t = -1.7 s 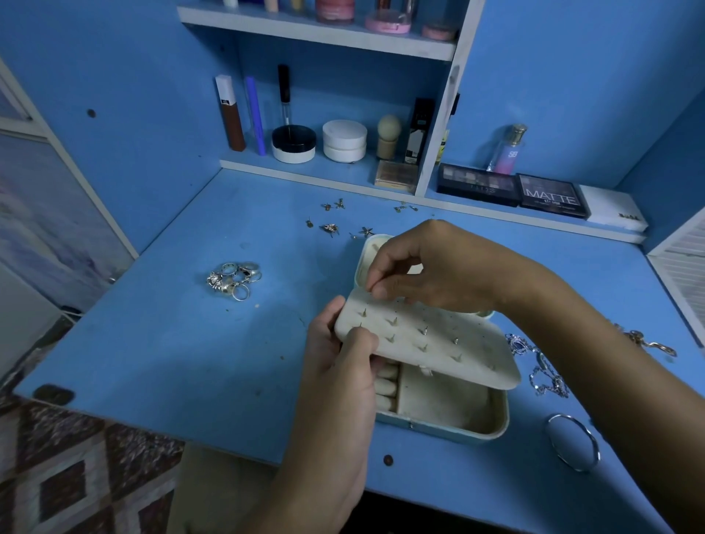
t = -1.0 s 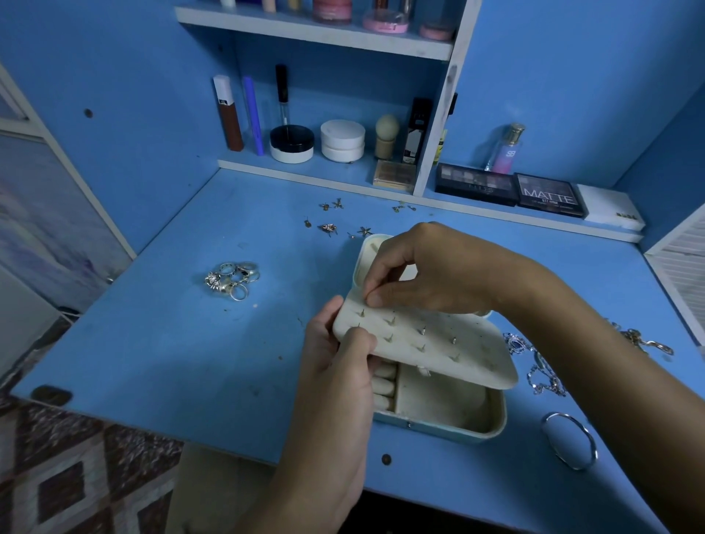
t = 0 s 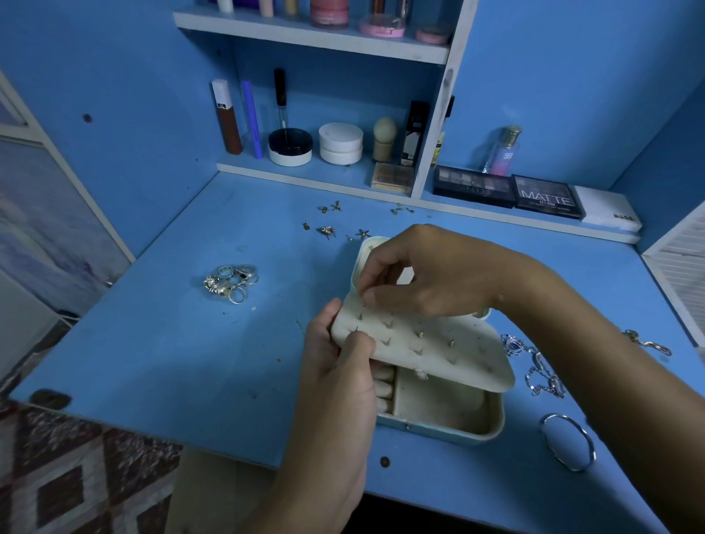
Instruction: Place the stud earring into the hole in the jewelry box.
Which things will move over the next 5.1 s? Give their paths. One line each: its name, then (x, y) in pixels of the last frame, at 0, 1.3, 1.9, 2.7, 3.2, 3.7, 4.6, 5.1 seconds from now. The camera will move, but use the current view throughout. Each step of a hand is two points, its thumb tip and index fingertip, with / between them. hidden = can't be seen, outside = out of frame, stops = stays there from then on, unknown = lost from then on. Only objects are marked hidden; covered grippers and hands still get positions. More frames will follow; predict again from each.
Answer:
cream earring holder panel: (422, 340) (431, 305) (433, 261) (421, 277) stops
left hand: (368, 335)/(361, 291) (379, 297)/(363, 270) (376, 234)/(376, 224) (370, 238)/(374, 229) (335, 222)/(336, 215) (333, 225)/(328, 222) (333, 208)/(342, 207) (382, 243)/(382, 235)
right hand: (365, 294)/(362, 299) (433, 265)/(435, 276) (472, 214)/(468, 229) (439, 251)/(439, 248) stops

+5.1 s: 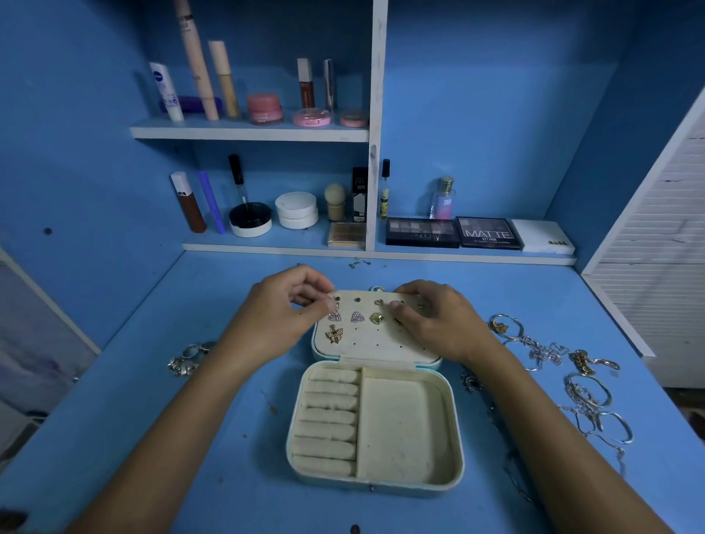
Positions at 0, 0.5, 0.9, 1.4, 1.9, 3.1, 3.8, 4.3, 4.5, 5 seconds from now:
cream earring holder panel: (377, 326) (378, 324) (378, 322) (378, 323) (377, 324) (380, 315) (380, 317) (378, 321) (376, 334) (374, 385)
gold butterfly stud earring: hidden (352, 331) (355, 333) (353, 335) (356, 335) (357, 332) (361, 336) (360, 337) (353, 348) hidden
left hand: (334, 303)/(332, 295) (348, 323)/(358, 317) (352, 327)/(361, 325) (349, 327)/(355, 325) (352, 328)/(354, 323) (338, 337)/(335, 311) (357, 349)/(347, 310) (390, 358)/(346, 302) (378, 365)/(317, 313) (343, 356)/(304, 342)
right hand: (391, 301)/(395, 291) (395, 298)/(398, 287) (394, 296)/(397, 285) (395, 296)/(398, 283) (395, 296)/(398, 283) (403, 287)/(401, 271) (407, 290)/(401, 269) (411, 288)/(400, 282) (417, 290)/(397, 304) (409, 314)/(387, 359)

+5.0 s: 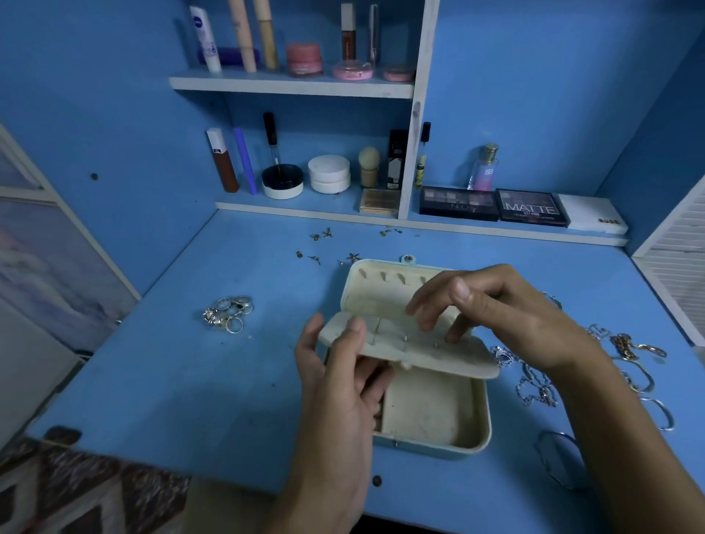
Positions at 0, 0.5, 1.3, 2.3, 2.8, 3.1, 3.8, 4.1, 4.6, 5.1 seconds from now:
tiny earring back: hidden hidden hidden hidden hidden (396, 230) (380, 279) (377, 314) (376, 329) hidden
left hand: (379, 314)/(337, 299) (362, 359)/(349, 313) (371, 356)/(342, 312) (365, 368)/(343, 314) (365, 367)/(343, 311) (364, 360)/(344, 314) stops
right hand: (454, 272)/(422, 321) (415, 269)/(411, 313) (401, 226)/(391, 228) (403, 223)/(404, 227) (407, 235)/(404, 233) (405, 230)/(397, 230) (391, 278)/(385, 283) (388, 315)/(380, 314) (382, 323)/(377, 328) (378, 329)/(373, 333)

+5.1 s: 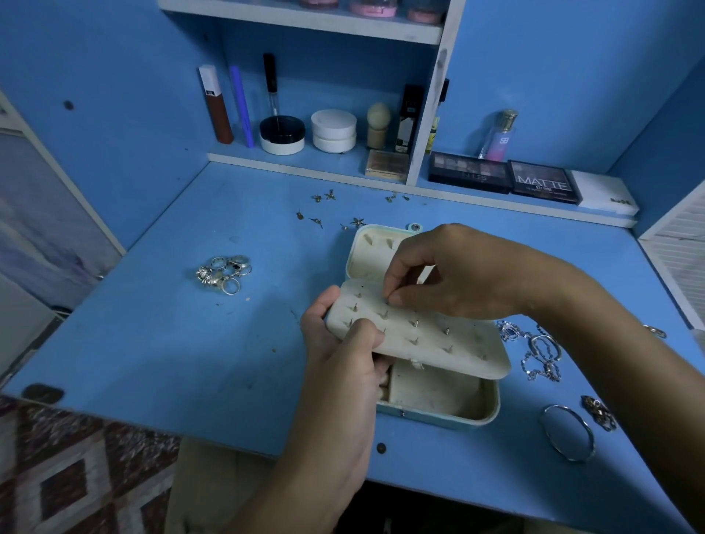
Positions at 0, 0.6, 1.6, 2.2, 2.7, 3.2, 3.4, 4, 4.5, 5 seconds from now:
cream earring holder panel: (416, 328) (417, 327) (431, 281) (429, 248) (417, 261) stops
bow-shaped stud earring: (329, 195) (329, 195) (329, 195) (329, 195) (329, 195) (329, 195) (329, 195) hidden hidden (364, 170)
left hand: (372, 328)/(356, 277) (372, 328)/(356, 275) (395, 267)/(366, 242) (368, 214)/(376, 200) (377, 219)/(373, 209) (372, 222)/(377, 216) (362, 208)/(368, 213) (328, 189)/(330, 191) (328, 179)/(333, 183) (368, 182)/(371, 168)
right hand: (390, 297)/(385, 300) (388, 297)/(387, 303) (462, 231)/(454, 260) (471, 206)/(466, 219) (448, 226)/(442, 232) (445, 234)/(443, 237) stops

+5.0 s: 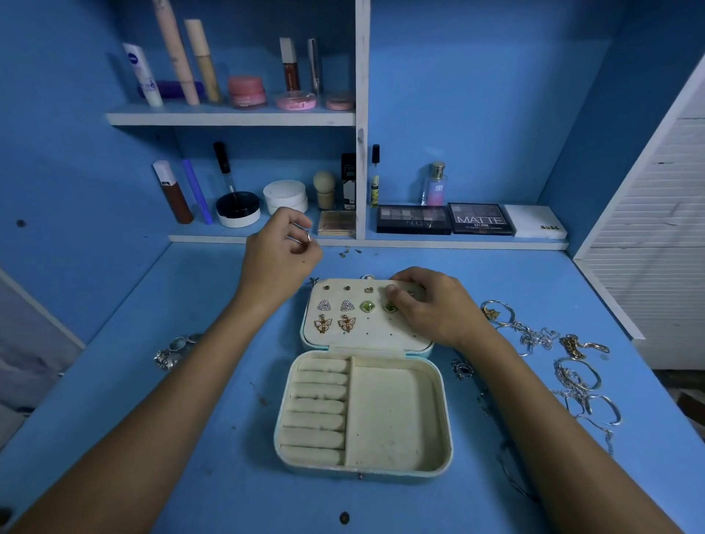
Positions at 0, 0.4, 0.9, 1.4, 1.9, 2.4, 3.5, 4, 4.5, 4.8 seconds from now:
cream earring holder panel: (368, 315) (368, 315) (368, 315) (368, 315) (371, 317) (371, 317) (371, 307) (369, 305) (366, 333) (364, 369)
bow-shaped stud earring: (307, 237) (337, 269) (347, 292) (359, 299) (362, 314) (363, 317) (371, 314) (372, 315) hidden hidden
left hand: (312, 247)/(312, 235) (341, 276)/(345, 262) (349, 299)/(359, 274) (362, 310)/(375, 296) (363, 315)/(374, 307) (368, 319)/(376, 307) (356, 325)/(363, 309) (375, 350)/(365, 307) (392, 382)/(323, 314) (365, 383)/(336, 349)
right hand: (389, 283)/(391, 285) (389, 283)/(391, 285) (389, 283)/(391, 284) (389, 283)/(391, 285) (389, 283)/(391, 284) (389, 283)/(391, 283) (403, 266)/(392, 267) (408, 264)/(395, 261) (434, 251)/(393, 275) (411, 269)/(372, 299)

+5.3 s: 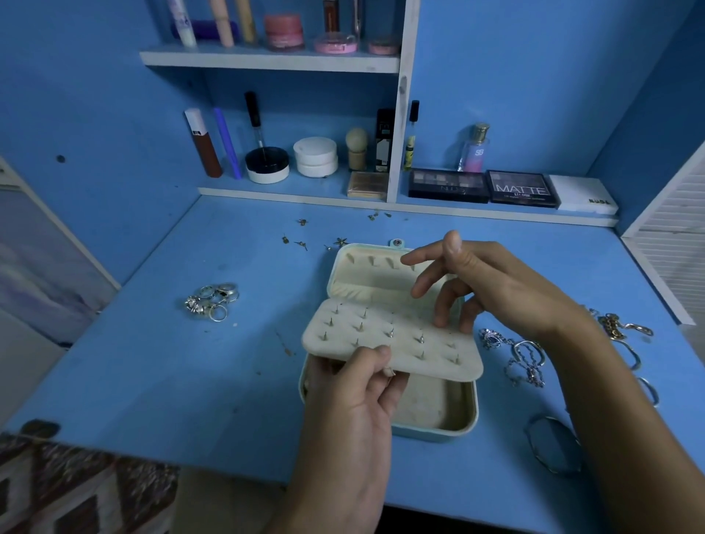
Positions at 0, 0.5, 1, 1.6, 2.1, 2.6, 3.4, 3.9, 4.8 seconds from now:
tiny earring back: hidden hidden hidden hidden hidden (389, 219) (397, 287) (398, 293) (394, 301)
left hand: (408, 357)/(363, 309) (389, 358)/(371, 310) (388, 362)/(370, 314) (388, 364)/(375, 320) (390, 367)/(377, 316) (392, 365)/(354, 303) (385, 365)/(329, 292) (379, 366)/(331, 303) (376, 361)/(328, 294)
right hand: (446, 235)/(401, 265) (422, 237)/(406, 262) (413, 217)/(405, 226) (393, 208)/(390, 214) (400, 208)/(398, 216) (408, 221)/(395, 223) (407, 286)/(399, 289) (408, 295)/(400, 296) (404, 301)/(391, 302)

